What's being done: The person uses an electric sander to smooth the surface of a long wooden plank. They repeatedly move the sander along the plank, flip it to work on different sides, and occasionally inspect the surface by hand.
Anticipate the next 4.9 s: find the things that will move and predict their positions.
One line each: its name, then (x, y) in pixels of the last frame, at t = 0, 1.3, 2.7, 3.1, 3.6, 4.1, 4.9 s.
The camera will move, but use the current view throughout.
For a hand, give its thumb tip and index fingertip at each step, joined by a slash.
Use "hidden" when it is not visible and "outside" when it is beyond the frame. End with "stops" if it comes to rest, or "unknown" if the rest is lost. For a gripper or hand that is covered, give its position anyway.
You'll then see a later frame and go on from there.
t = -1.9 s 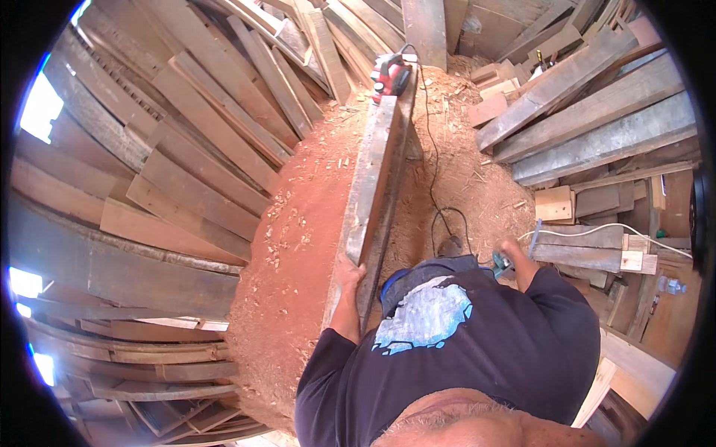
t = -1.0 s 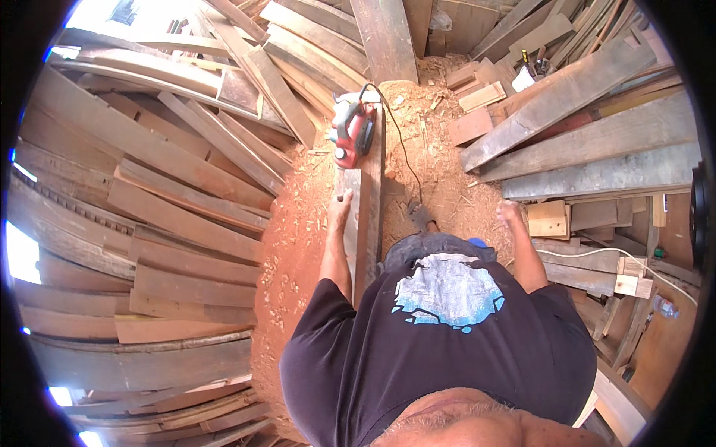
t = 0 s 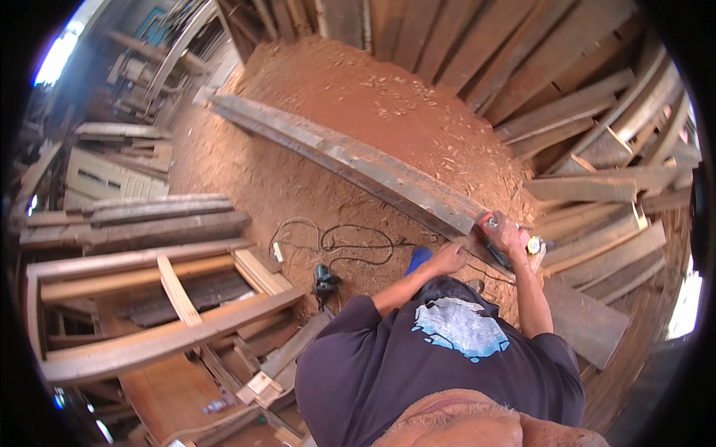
long wooden plank: (352, 160) (317, 181) (254, 199) (231, 207) (249, 197) (288, 123) (317, 166)
left hand: (466, 260)/(465, 244) (371, 250)/(386, 230) (230, 239)/(242, 195) (219, 217)/(240, 176) (219, 213)/(237, 172) (205, 192)/(222, 146) (389, 231)/(405, 212)
right hand: (487, 225)/(494, 215) (398, 263)/(408, 242) (321, 290)/(259, 295) (288, 279)/(295, 225) (301, 271)/(257, 186) (325, 221)/(320, 81) (437, 219)/(434, 232)

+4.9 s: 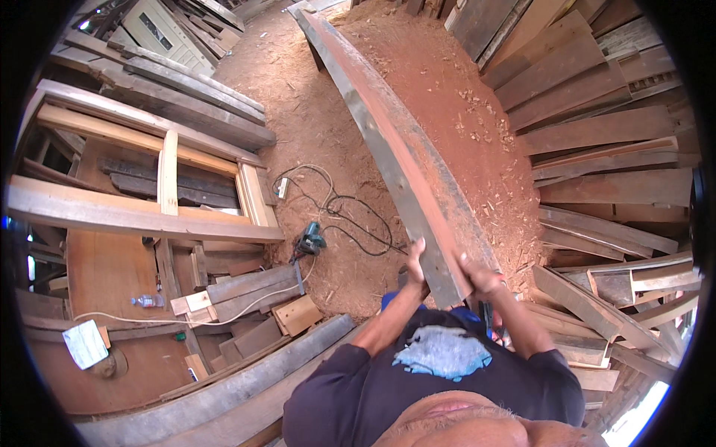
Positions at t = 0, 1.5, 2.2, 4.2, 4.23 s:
long wooden plank: (386, 140) (415, 164) (419, 184) stops
red electric sander/planer: (496, 324) (496, 324) (507, 293) (456, 249) (452, 239)
left hand: (420, 242)/(440, 232) (440, 249)/(421, 251) (456, 335)/(462, 319) (417, 328)/(412, 324) (414, 325)/(410, 321)
right hand: (462, 255)/(448, 263) (474, 266)/(481, 260) (499, 301)/(499, 297) (452, 280)/(454, 277) (447, 268)/(450, 267)

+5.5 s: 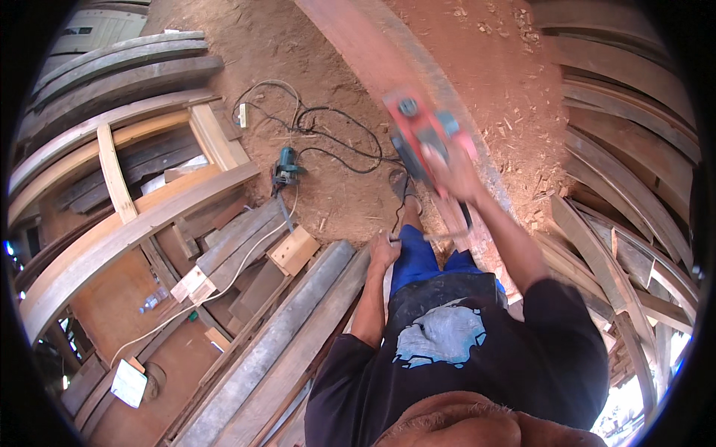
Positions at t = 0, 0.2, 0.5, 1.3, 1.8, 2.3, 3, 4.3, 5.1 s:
long wooden plank: (364, 45) (364, 45) (364, 45) (364, 45) (388, 87) (403, 100) stops
red electric sander/planer: (427, 140) (372, 59) (404, 113) (434, 174) (319, 10) (442, 158) (381, 62) (472, 252) (329, 26)
left hand: (396, 242)/(392, 240) (390, 227)/(385, 229) (399, 244)/(392, 243) (418, 216)/(416, 214) (455, 214)/(435, 192) (424, 209)/(429, 195) (364, 182)/(353, 171) (435, 245)/(428, 234) (398, 201)/(394, 201)
right hand: (427, 147)/(427, 138) (357, 52)/(360, 46) (388, 95)/(393, 98) (434, 191)/(437, 186) outside/(315, 5) (449, 188)/(452, 164) (358, 71)/(370, 61) (471, 279)/(473, 267) (309, 10)/(329, 24)

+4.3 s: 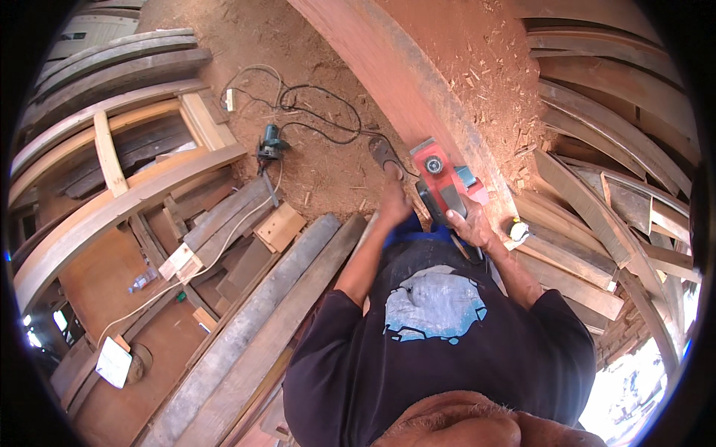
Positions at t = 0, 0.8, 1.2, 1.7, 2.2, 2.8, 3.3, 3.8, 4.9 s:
long wooden plank: (364, 50) (364, 50) (364, 50) (364, 50) (364, 50) (364, 50) (364, 50) (364, 50) (319, 13)
red electric sander/planer: (444, 184) outside (325, 22) (396, 71) (376, 47) (437, 124) (423, 160) (436, 185) (507, 198)
left hand: (411, 194)/(404, 184) (369, 150)/(366, 151) (371, 180)/(369, 182) (388, 201)/(382, 198) (378, 192)/(372, 192) (401, 207)/(394, 194) (390, 139)/(389, 119) (404, 145)/(393, 142) (427, 146)/(412, 145)
right hand: (447, 212)/(449, 203) outside (335, 25)/(344, 31) (400, 100)/(408, 93) (364, 45)/(375, 47) (428, 141)/(432, 133) (418, 180)/(416, 152) (423, 192)/(419, 160) (502, 190)/(505, 192)

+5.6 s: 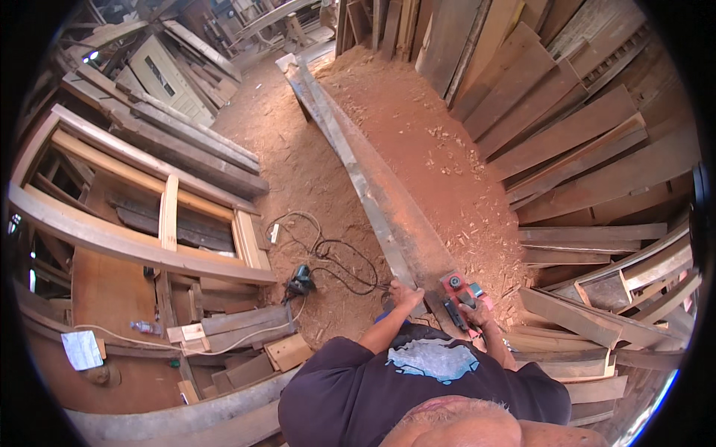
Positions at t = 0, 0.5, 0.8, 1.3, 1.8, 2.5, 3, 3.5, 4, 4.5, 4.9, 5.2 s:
long wooden plank: (352, 173) (357, 178) (352, 164) (342, 153) (350, 156) (361, 163) (355, 164) (361, 170) (361, 170) (354, 184) (360, 193) (349, 191)
left hand: (423, 289)/(399, 283) (419, 300)/(395, 294) (380, 312)/(362, 298) (232, 385)/(232, 385) (311, 337)/(316, 335) (355, 317)/(356, 322) (352, 324)/(354, 327) (355, 326)/(357, 329) (367, 319)/(366, 319) (428, 286)/(403, 284) (409, 295)/(390, 288) (384, 305)/(381, 297)
right hand: (464, 306)/(469, 306) (458, 293)/(473, 279) (406, 286)/(424, 263) (401, 280)/(421, 266) (402, 280)/(424, 268) (405, 279)/(425, 266) (403, 280)/(422, 269) (403, 280)/(423, 268) (412, 270)/(419, 269) (431, 295)/(431, 303) (416, 301)/(423, 305) (398, 304)/(399, 313)

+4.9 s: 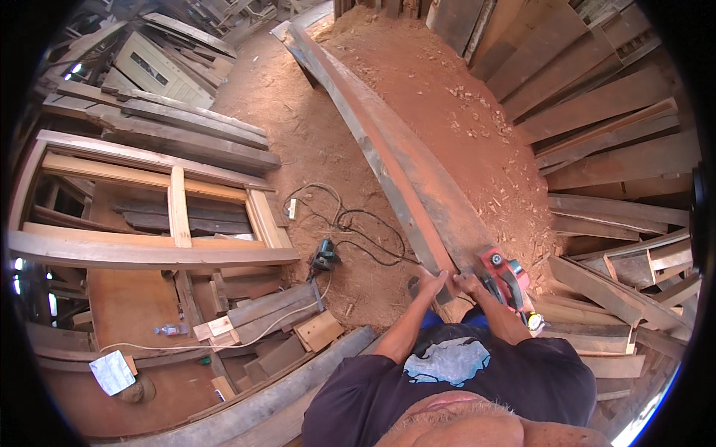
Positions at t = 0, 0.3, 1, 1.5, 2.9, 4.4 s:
long wooden plank: (386, 162) (374, 161) (328, 148) (296, 123) (312, 155) (378, 166)
left hand: (446, 271)/(425, 263) (421, 283)/(416, 274) (346, 288)/(343, 188) (339, 249)/(347, 145) (299, 284)/(283, 200) (412, 278)/(419, 275)
right hand: (452, 276)/(458, 278) (436, 282)/(435, 289) (485, 261)/(429, 190) (534, 189)/(459, 163) (419, 281)/(395, 205) (439, 276)/(431, 287)

